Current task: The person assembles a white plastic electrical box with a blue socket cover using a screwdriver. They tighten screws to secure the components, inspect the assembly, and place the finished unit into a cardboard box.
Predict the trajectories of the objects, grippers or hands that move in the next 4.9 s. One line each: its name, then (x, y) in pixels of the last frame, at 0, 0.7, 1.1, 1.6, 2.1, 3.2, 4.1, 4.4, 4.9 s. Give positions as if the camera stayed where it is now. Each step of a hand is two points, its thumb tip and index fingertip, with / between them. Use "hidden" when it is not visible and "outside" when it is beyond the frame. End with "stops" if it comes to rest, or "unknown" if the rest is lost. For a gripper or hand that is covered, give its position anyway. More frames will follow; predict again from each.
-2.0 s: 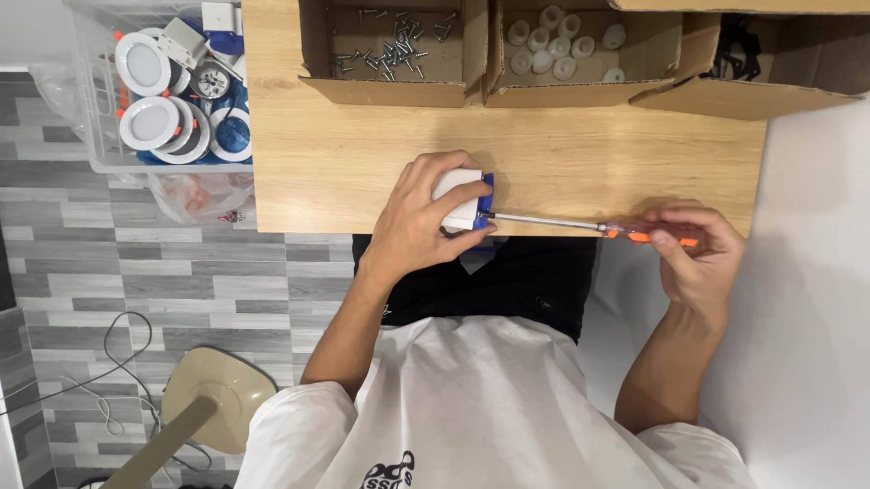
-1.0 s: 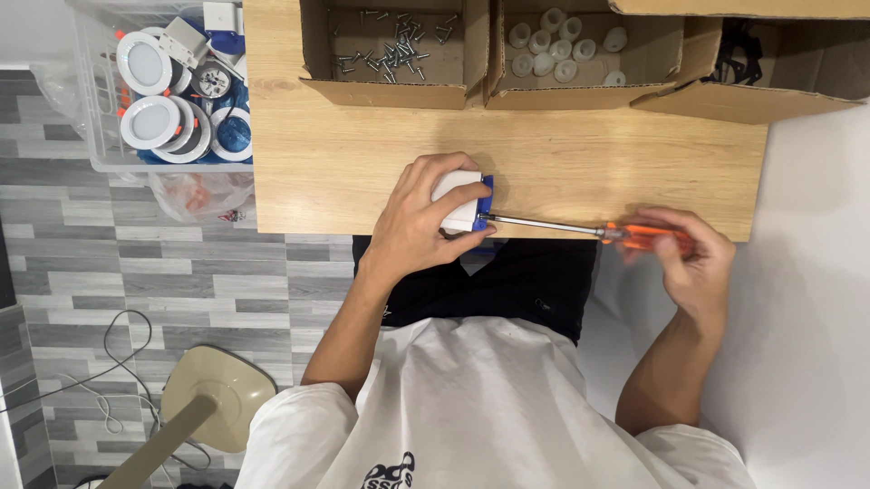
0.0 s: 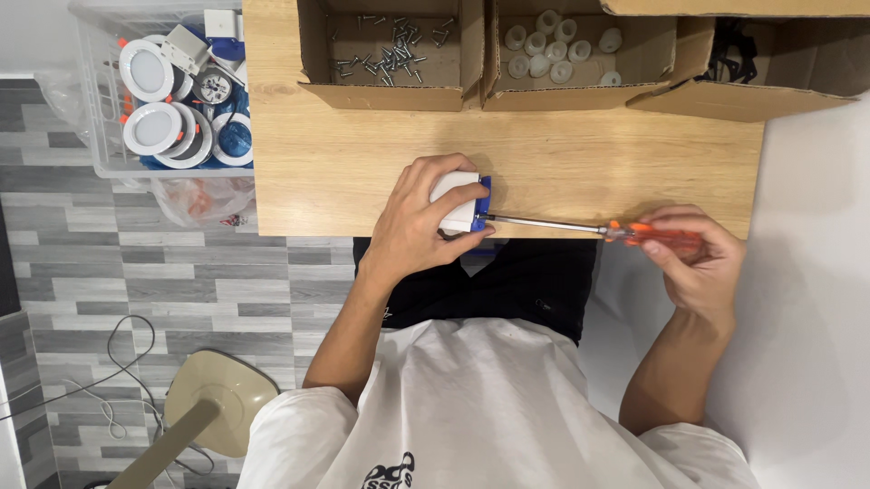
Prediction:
orange-handled screwdriver: (605, 231) (604, 233) (604, 233) (602, 236) (601, 235) (612, 221) (629, 196) (638, 184) (623, 191)
left hand: (492, 223)/(483, 191) (493, 228)/(483, 192) (477, 220)/(483, 192) (476, 218)/(483, 192) (477, 219)/(484, 195) (487, 222)/(487, 196) (505, 190)/(516, 190) (468, 107)/(477, 107) (458, 53)/(447, 52)
right hand: (644, 241)/(657, 226) (639, 250)/(657, 232) (650, 242)/(649, 227) (656, 229)/(646, 224) (662, 227)/(640, 223) (663, 232)/(663, 215) (684, 207)/(682, 190) (695, 198)/(695, 183) (679, 204)/(681, 191)

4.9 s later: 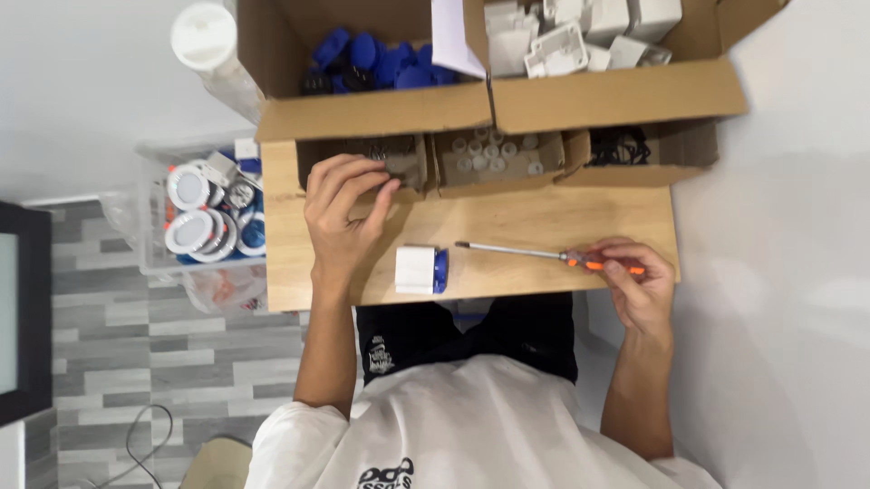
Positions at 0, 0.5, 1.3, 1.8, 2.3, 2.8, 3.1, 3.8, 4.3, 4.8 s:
orange-handled screwdriver: (561, 255) (556, 261) (570, 262) (567, 264) (561, 266) stops
white plastic electrical box: (415, 269) (407, 272) (419, 242) (424, 252) stops
blue socket cover: (440, 270) (434, 272) (444, 243) (447, 251) stops
left hand: (398, 177)/(389, 178) (435, 289)/(410, 235) (446, 265)/(429, 238) (456, 272)/(433, 253) (453, 268)/(451, 247) stops
right hand: (607, 263)/(607, 251) (604, 279)/(603, 267) (620, 275)/(619, 258) (621, 275)/(619, 260) (613, 272)/(610, 258) (614, 265)/(608, 255) (617, 265)/(608, 254) (619, 255)/(600, 282) (593, 286)/(592, 260) (606, 257)/(590, 250)

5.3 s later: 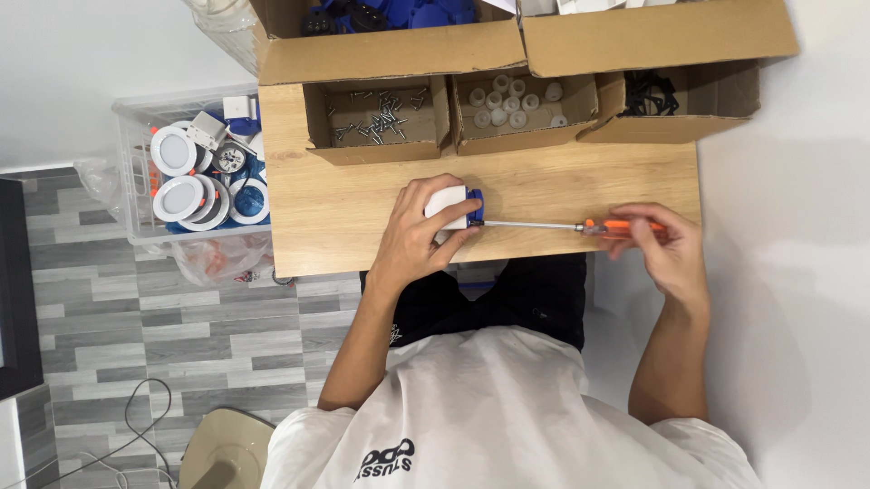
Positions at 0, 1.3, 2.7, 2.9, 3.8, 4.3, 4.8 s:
right hand: (634, 219)/(619, 209) (631, 218)/(623, 210) (618, 235)/(625, 214) (612, 239)/(626, 213) (624, 229)/(627, 217) (631, 218)/(619, 217) (629, 245)/(644, 233)

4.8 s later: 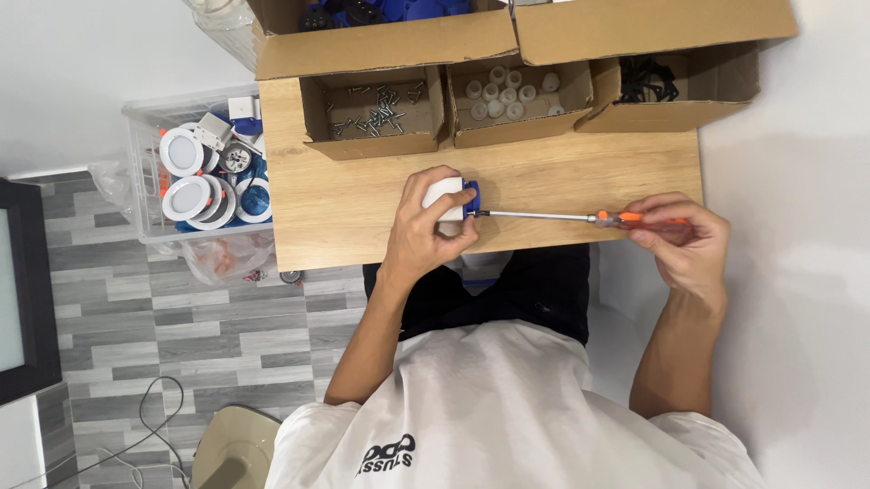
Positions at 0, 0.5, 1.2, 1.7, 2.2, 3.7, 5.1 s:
orange-handled screwdriver: (591, 217) (605, 228) (618, 220) (605, 216) (597, 222) (584, 232) (586, 230)
white plastic electrical box: (443, 200) (446, 201) (447, 201) (451, 214) (452, 218) stops
left hand: (468, 214)/(471, 194) (481, 220)/(479, 218) (424, 168)/(422, 167) (479, 225)/(467, 190) (483, 229)/(475, 208) (469, 234)/(483, 224) (469, 236)/(481, 225)
right hand: (629, 234)/(645, 222) (648, 247)/(668, 239) (664, 239)/(680, 233) (659, 229)/(666, 222) (655, 227)/(659, 219) (640, 230)/(638, 223) (653, 229)/(638, 218)

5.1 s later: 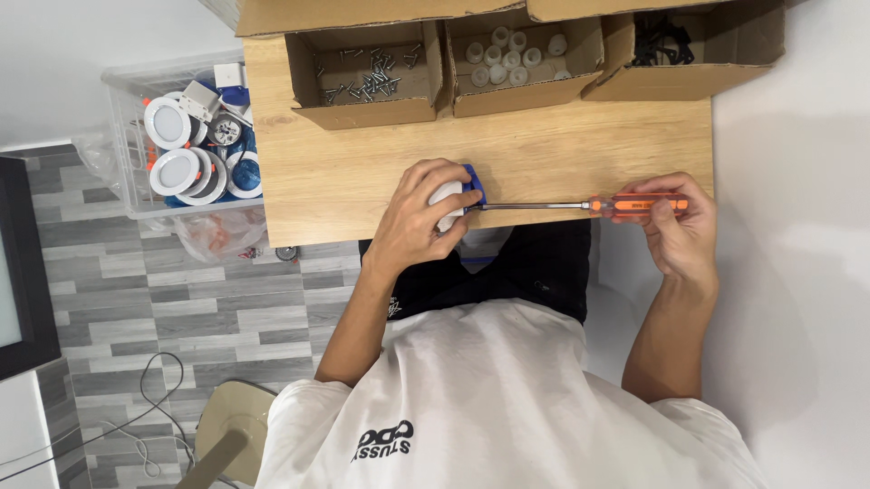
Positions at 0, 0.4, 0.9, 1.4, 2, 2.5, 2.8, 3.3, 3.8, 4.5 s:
right hand: (658, 203)/(642, 192) (661, 204)/(644, 193) (662, 202)/(645, 194) (636, 189)/(624, 202) (626, 217)/(622, 191) (621, 221)/(635, 201) (629, 199)/(623, 192) (633, 190)/(617, 196) (625, 202)/(620, 191) (633, 195)/(621, 193)

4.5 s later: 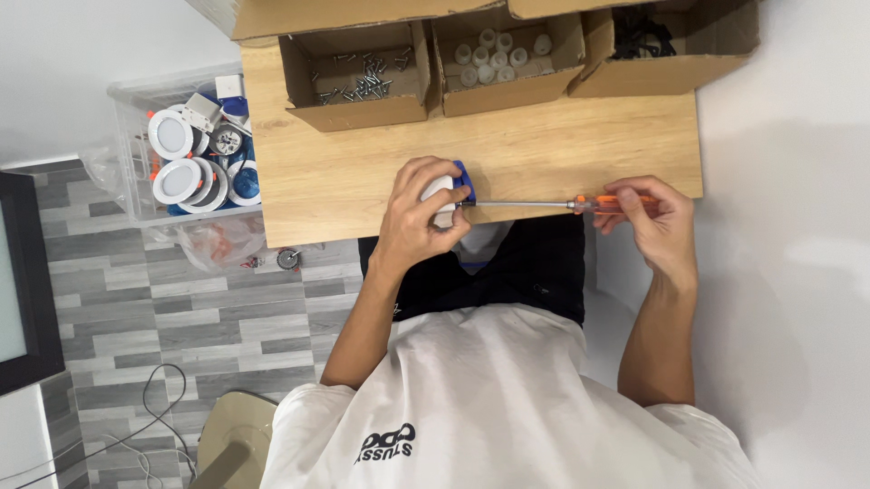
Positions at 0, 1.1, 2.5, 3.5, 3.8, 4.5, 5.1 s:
orange-handled screwdriver: (570, 204) (585, 215) (584, 158) (564, 154) (559, 152) (556, 151) (565, 177)
white plastic electrical box: (438, 194) (443, 206) (446, 201) (448, 198) (449, 197) (455, 195) (463, 205)
blue socket cover: (464, 183) (462, 195) (467, 190) (465, 193) (468, 189) (455, 190) (480, 250)
left hand: (459, 205)/(468, 194) (457, 210)/(461, 208) (461, 192)/(463, 189) (480, 228)/(475, 159) (473, 219)/(473, 162) (474, 221)/(472, 174) (487, 285)/(477, 229)
right hand: (623, 189)/(610, 188) (624, 223)/(635, 223) (615, 170)/(628, 155) (586, 169)/(597, 157) (582, 168)/(592, 159) (582, 168)/(590, 160) (552, 216)/(552, 200)

